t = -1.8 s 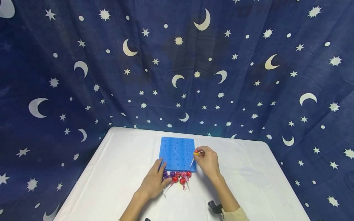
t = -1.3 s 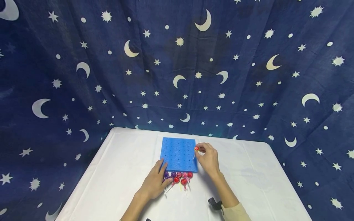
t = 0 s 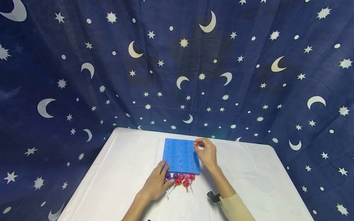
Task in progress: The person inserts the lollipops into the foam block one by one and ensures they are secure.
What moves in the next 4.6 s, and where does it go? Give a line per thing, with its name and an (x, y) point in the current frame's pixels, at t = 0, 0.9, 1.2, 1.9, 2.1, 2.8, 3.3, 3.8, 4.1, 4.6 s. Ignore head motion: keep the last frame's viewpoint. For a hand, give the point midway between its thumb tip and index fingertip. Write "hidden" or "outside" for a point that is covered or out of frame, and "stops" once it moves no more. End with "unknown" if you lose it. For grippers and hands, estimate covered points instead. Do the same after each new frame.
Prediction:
right hand: (197, 144) (195, 141) (195, 140) (194, 138) (194, 137) (193, 138) (192, 140) (192, 140) (193, 140) (192, 148)

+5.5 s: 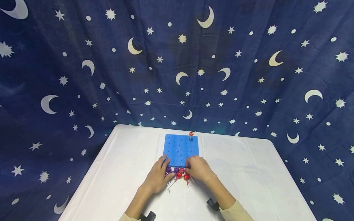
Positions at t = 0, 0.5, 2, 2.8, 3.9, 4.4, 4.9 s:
pinkish-red lollipop: (187, 171) (186, 170) (193, 148) (195, 142) (194, 139) (193, 136) (193, 135)
right hand: (187, 171) (186, 172) (192, 149) (196, 143) (194, 139) (194, 137) (194, 136)

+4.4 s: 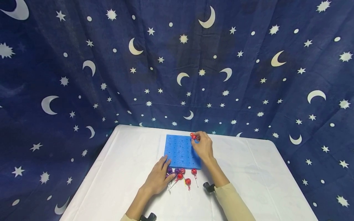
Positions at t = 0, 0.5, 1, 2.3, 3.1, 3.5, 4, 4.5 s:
right hand: (195, 138) (195, 137) (195, 136) (195, 138) (194, 142) (190, 152) (186, 164) (184, 170)

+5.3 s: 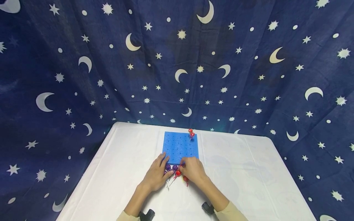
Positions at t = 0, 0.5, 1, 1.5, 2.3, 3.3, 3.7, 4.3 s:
dark pink lollipop: (180, 167) (181, 166) (182, 162) (182, 155) (186, 148) (187, 141) (187, 138) (188, 136)
right hand: (181, 167) (181, 168) (182, 164) (181, 156) (185, 149) (188, 141) (188, 139) (188, 135)

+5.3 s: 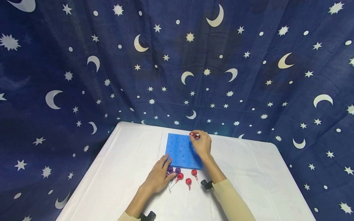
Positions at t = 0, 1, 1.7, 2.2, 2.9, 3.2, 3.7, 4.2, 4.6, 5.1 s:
right hand: (193, 134) (192, 133) (192, 134) (192, 135) (195, 147) (196, 153) (195, 164) (195, 172) stops

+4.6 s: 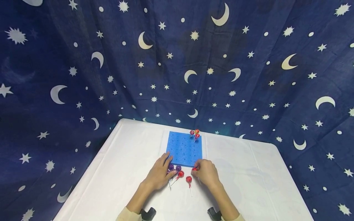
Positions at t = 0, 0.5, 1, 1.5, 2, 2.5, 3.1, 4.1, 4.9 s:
red lollipop: (195, 170) (195, 169) (197, 162) (198, 150) (198, 146) (197, 142) (195, 138) (194, 136) (193, 135)
right hand: (195, 172) (194, 171) (197, 164) (198, 151) (198, 146) (198, 143) (196, 138) (194, 135) (194, 135)

